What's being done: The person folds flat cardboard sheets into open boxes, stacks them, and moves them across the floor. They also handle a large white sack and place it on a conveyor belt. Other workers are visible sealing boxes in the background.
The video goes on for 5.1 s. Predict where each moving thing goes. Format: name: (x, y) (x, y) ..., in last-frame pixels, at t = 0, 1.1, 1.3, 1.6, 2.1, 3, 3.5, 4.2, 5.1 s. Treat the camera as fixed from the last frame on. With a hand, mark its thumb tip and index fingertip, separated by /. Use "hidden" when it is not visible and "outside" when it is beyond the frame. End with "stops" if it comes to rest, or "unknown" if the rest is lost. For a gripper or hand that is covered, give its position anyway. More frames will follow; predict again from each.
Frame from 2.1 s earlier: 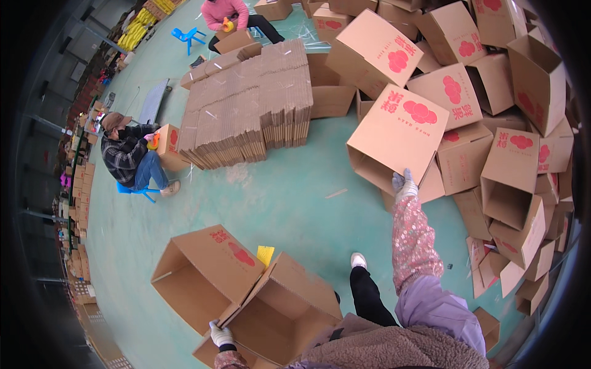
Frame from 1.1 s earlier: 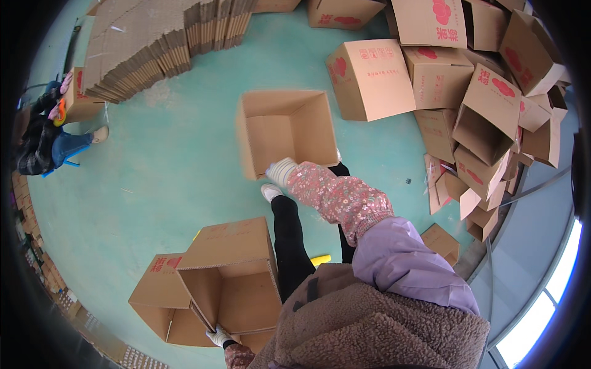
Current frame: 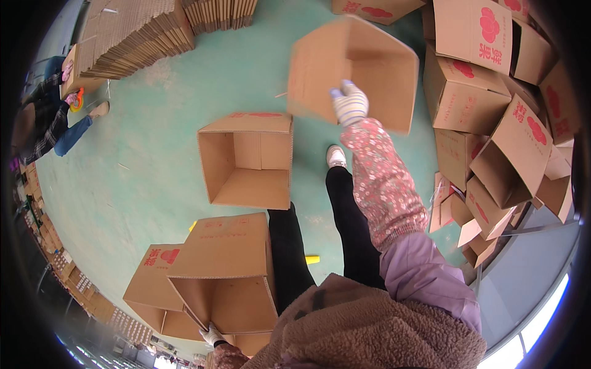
bunch of open cardboard boxes: (208, 281) (191, 252) (187, 283) (187, 292) (184, 274) (191, 281) (199, 287) (203, 286) (208, 275)
open cardboard box with red print: (247, 161) (247, 161) (247, 161) (247, 161) (247, 161) (247, 161) (247, 161) (245, 163) (258, 165)
open cardboard box with red print: (354, 76) (255, 81) (255, 81) (255, 81) (255, 81) (255, 81) (255, 81) (254, 73) (271, 80)
open cardboard box with red print: (511, 150) (511, 150) (511, 150) (509, 147) (469, 188) (344, 132) (339, 122) (342, 122) (357, 135)
left hand: (209, 322)/(202, 322) (174, 273)/(170, 274) (184, 312)/(182, 313) (197, 322)/(190, 323) (190, 306)/(186, 308) (191, 316)/(185, 315) (200, 325)/(193, 322) (204, 323)/(204, 325) (217, 310)/(208, 312)
right hand: (333, 88)/(342, 82) (429, 142)/(428, 139) (499, 161)/(491, 157) (508, 152)/(504, 156) (458, 219)/(460, 220) (313, 152)/(327, 140) (275, 134)/(284, 109) (277, 128)/(289, 120) (300, 139)/(305, 133)

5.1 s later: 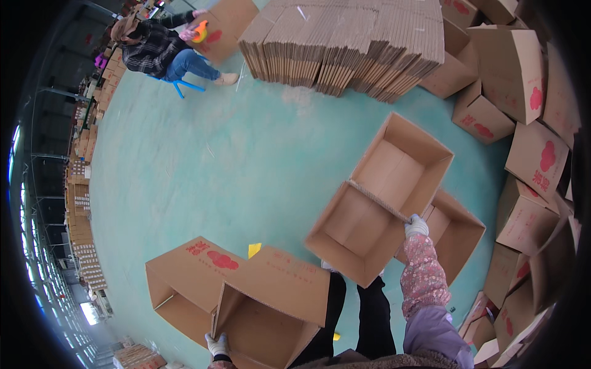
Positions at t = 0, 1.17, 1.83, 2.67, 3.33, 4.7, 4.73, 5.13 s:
bunch of open cardboard boxes: (240, 303) (216, 324) (186, 311) (175, 294) (169, 292) (174, 359) (173, 357) (153, 341)
open cardboard box with red print: (356, 232) (356, 234) (284, 182) (243, 189) (245, 181) (153, 207) (148, 209) (113, 212)
open cardboard box with red print: (402, 166) (445, 116) (366, 106) (315, 95) (326, 104) (187, 77) (178, 81) (121, 112)
open cardboard box with red print: (450, 235) (516, 249) (420, 225) (386, 227) (377, 237) (234, 218) (205, 202) (109, 216)
left hand: (225, 337)/(214, 333) (218, 346)/(212, 346) (191, 339)/(190, 341) (177, 320)/(175, 320) (171, 319)/(171, 320) outside outside (164, 363)/(164, 363)
right hand: (405, 224)/(411, 221) (459, 225)/(463, 212) (368, 192)/(374, 181) (312, 186)/(325, 175) (312, 190)/(325, 181) (187, 185)/(196, 169) (177, 189)/(186, 172) (116, 193)/(121, 179)

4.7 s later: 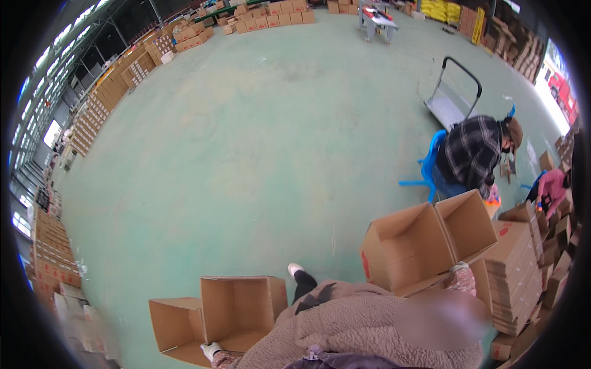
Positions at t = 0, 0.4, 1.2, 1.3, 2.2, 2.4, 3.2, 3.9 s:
bunch of open cardboard boxes: (217, 318) (201, 285) (179, 224) (177, 217) (166, 150) (168, 138) (170, 109) (177, 91)
open cardboard box with red print: (407, 249) (375, 219) (314, 156) (310, 148) (269, 106) (263, 97) (252, 82) (248, 74)
open cardboard box with red print: (465, 225) (436, 190) (356, 117) (350, 110) (298, 79) (289, 69) (273, 59) (266, 54)
open cardboard box with red print: (474, 286) (452, 262) (381, 168) (375, 157) (305, 99) (294, 82) (277, 66) (267, 60)
left hand: (212, 344)/(206, 343) (192, 312)/(188, 311) (175, 242)/(171, 243) (170, 236)/(166, 237) (156, 158)/(153, 160) (161, 143)/(157, 146) (164, 111)/(161, 113) (171, 93)/(169, 94)
right hand: (448, 267)/(452, 264) (423, 235)/(428, 231) (352, 154)/(359, 153) (347, 145)/(353, 144) (290, 97)/(295, 98) (278, 84)/(282, 85) (267, 70)/(269, 71) (261, 64)/(264, 64)

